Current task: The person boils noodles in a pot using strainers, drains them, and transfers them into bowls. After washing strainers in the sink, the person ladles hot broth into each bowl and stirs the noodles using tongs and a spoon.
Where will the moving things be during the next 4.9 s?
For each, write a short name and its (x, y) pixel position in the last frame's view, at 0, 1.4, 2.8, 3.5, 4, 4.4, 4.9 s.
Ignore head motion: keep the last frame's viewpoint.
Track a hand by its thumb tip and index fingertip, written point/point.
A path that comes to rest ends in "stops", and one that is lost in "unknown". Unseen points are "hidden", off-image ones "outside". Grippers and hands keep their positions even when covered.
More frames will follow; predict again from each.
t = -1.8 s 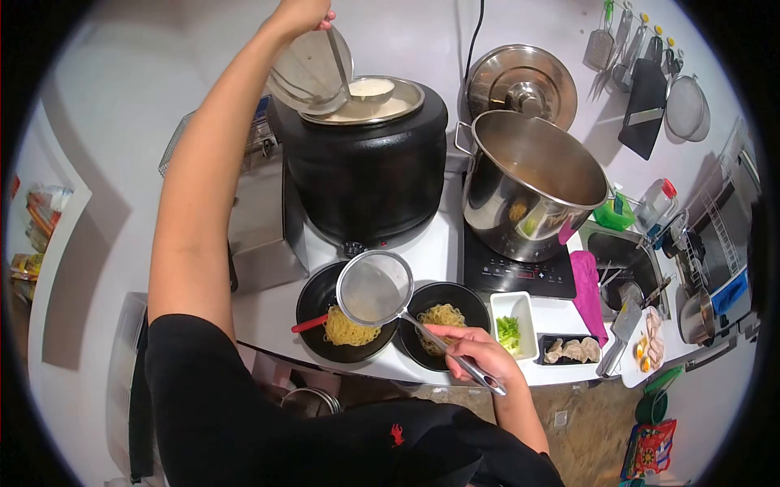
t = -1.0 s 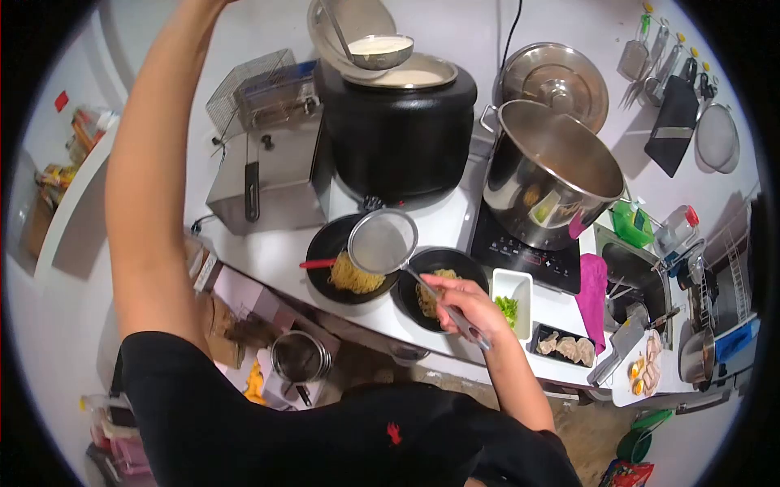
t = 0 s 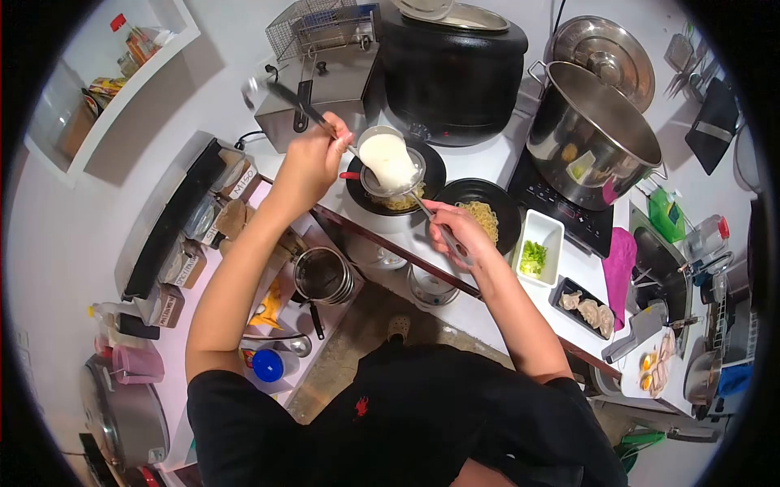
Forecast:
small steel ladle: (380, 149) outside (466, 21) (456, 3) (406, 35) (380, 149) (385, 142)
fine mesh strainer with steel handle: (396, 177) (392, 158) (402, 155) (402, 159) (403, 162) (395, 177) (400, 173)
left hand: (344, 137)/(339, 138) outside outside outside outside (323, 67)/(323, 82) (350, 192)/(346, 186)

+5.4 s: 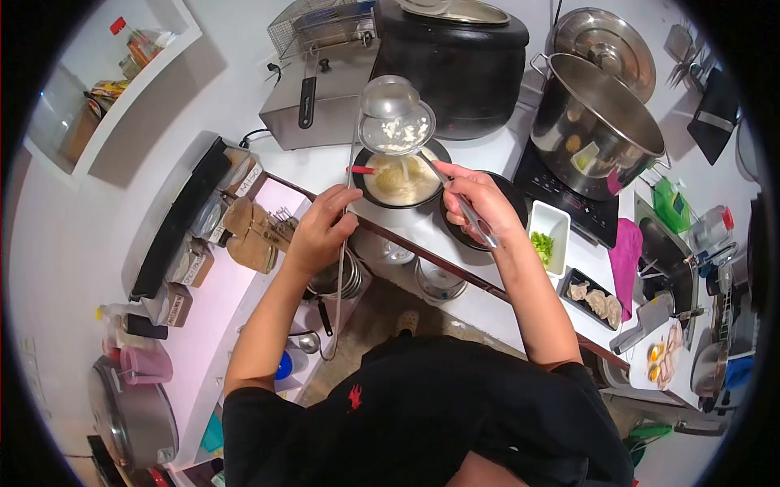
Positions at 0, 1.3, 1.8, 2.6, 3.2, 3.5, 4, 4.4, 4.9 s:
small steel ladle: (388, 97) (290, 387) (299, 363) stops
large steel ladle: (308, 342) (308, 342) (305, 340) (286, 299) outside (480, 4) (461, 5) (466, 12) (469, 11)
fine mesh strainer with steel handle: (397, 128) (380, 167) (481, 201) (494, 205) (501, 205) (497, 200) (496, 190) stops
left hand: (349, 222)/(350, 217) (263, 364)/(261, 363) (277, 322)/(277, 325) (154, 306)/(177, 310) outside outside outside outside outside
right hand: (449, 186)/(433, 168) (417, 210)/(415, 195) (503, 273)/(504, 251) (535, 278)/(524, 253) (540, 285)/(527, 258) (533, 283)/(521, 255) (528, 272)/(518, 246) stops

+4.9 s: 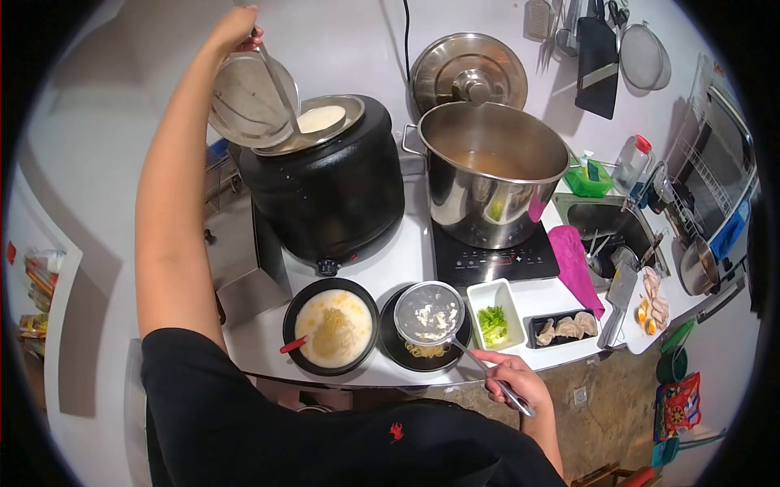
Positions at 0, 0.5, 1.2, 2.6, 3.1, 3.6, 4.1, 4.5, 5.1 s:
large steel ladle: (319, 121) (314, 106) (417, 293) (408, 333) (405, 330) (399, 247) (404, 262) (414, 318) (321, 486)
fine mesh strainer with steel handle: (429, 314) (419, 312) (433, 334) (446, 337) (443, 338) (490, 346) (499, 347) (460, 330) (422, 333)
left hand: (248, 11)/(251, 31) outside (240, 97)/(262, 151) (478, 241)/(443, 234) (566, 279)/(552, 262) (594, 294)/(590, 284) (593, 299)/(589, 286) (588, 278)/(579, 252) outside
right hand: (494, 376)/(472, 355) (487, 368)/(464, 348) (494, 377)/(471, 360) (491, 374)/(470, 356) (487, 378)/(467, 359) (507, 365)/(483, 339) (513, 363)/(491, 337) (502, 370)/(482, 347) (478, 370)/(467, 349)

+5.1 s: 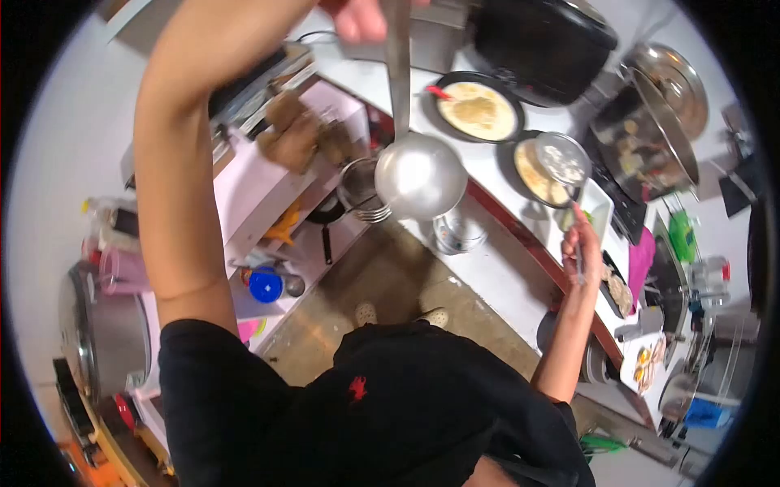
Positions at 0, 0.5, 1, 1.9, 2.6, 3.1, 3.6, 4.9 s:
large steel ladle: (419, 175) (277, 329) (285, 273) (307, 263) stops
fine mesh strainer with steel handle: (562, 159) (552, 159) (380, 133) (85, 268) (108, 255) (558, 257) (672, 282) hidden
left hand: outside (244, 277)/(253, 288) (274, 263)/(281, 268) (273, 357)/(270, 354) (164, 308)/(163, 301) (248, 171)/(252, 162) (572, 252)/(577, 248) (171, 108)/(171, 101)
right hand: (580, 220)/(574, 205) (572, 209)/(566, 199) (435, 212)/(433, 190) (100, 280)/(105, 285) (162, 267)/(151, 263) (567, 370)/(564, 330) (671, 296)/(669, 295) (307, 87)/(291, 79)

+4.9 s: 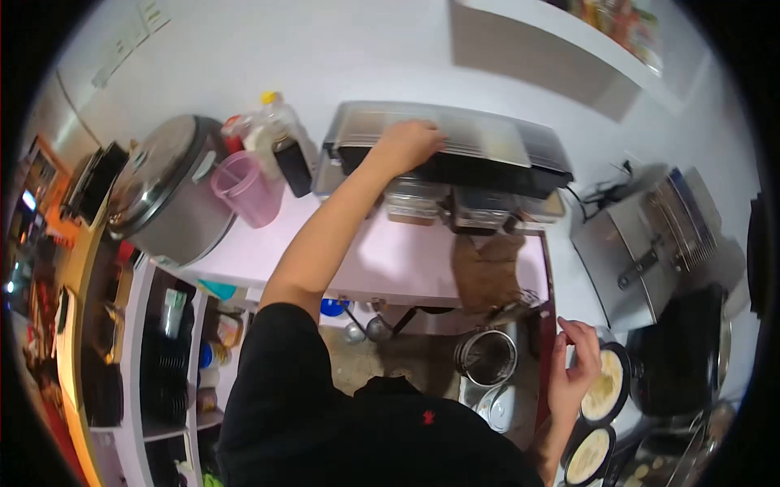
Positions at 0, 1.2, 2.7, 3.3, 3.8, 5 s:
red soup spoon: (597, 354) (597, 354) (597, 354) (627, 377) (634, 402) (629, 412)
small steel tongs: hidden hidden (578, 364) (610, 386) (607, 389) (612, 373)
left hand: (438, 144)/(442, 135) (230, 193)/(226, 189) (560, 362)/(570, 350) (600, 381)/(605, 372) (611, 379)/(610, 376) (614, 368)/(615, 358)
right hand: (564, 337)/(565, 321) (474, 285)/(468, 268) (607, 364)/(619, 348) (631, 378)/(635, 375) (644, 412)/(648, 410) (638, 427)/(643, 428)

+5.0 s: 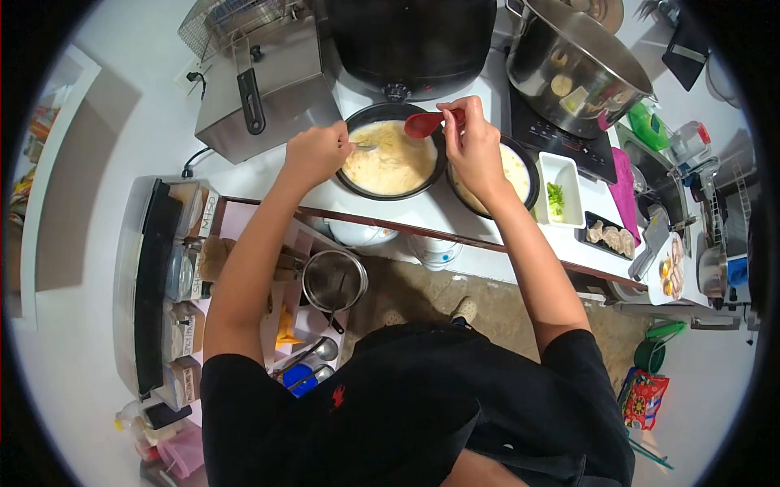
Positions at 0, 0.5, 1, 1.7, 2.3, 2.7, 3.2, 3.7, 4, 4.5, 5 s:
red soup spoon: (424, 124) (433, 123) (435, 140) (426, 136) (418, 126) (421, 87) (411, 136) (419, 120) (426, 110) (425, 111) (433, 125)
small steel tongs: (361, 147) (387, 167) (374, 164) (350, 154) (360, 143) (341, 108) (346, 147) (372, 132) (371, 122) (391, 154) (371, 172)
portion of yellow noodles: (388, 156) (396, 162) (383, 166) (384, 157) (399, 144) (388, 122) (379, 157) (392, 144) (392, 127) (388, 146) (388, 146)
left hand: (351, 145)/(340, 143) (373, 169)/(362, 170) (352, 154)/(342, 153) (339, 152)/(328, 147) (352, 145)/(342, 143) (330, 110)/(320, 109) (330, 148)/(320, 146) (362, 129)/(354, 130) (363, 116)/(349, 122) (384, 150)/(368, 154) (360, 170)/(351, 166)
right hand: (448, 114)/(452, 106) (457, 110)/(467, 107) (442, 107)/(448, 103) (431, 127)/(434, 111) (430, 107)/(437, 99) (433, 66)/(444, 55) (420, 122)/(430, 112) (439, 115)/(442, 107) (451, 108)/(449, 97) (453, 111)/(457, 99) (469, 129)/(473, 118)

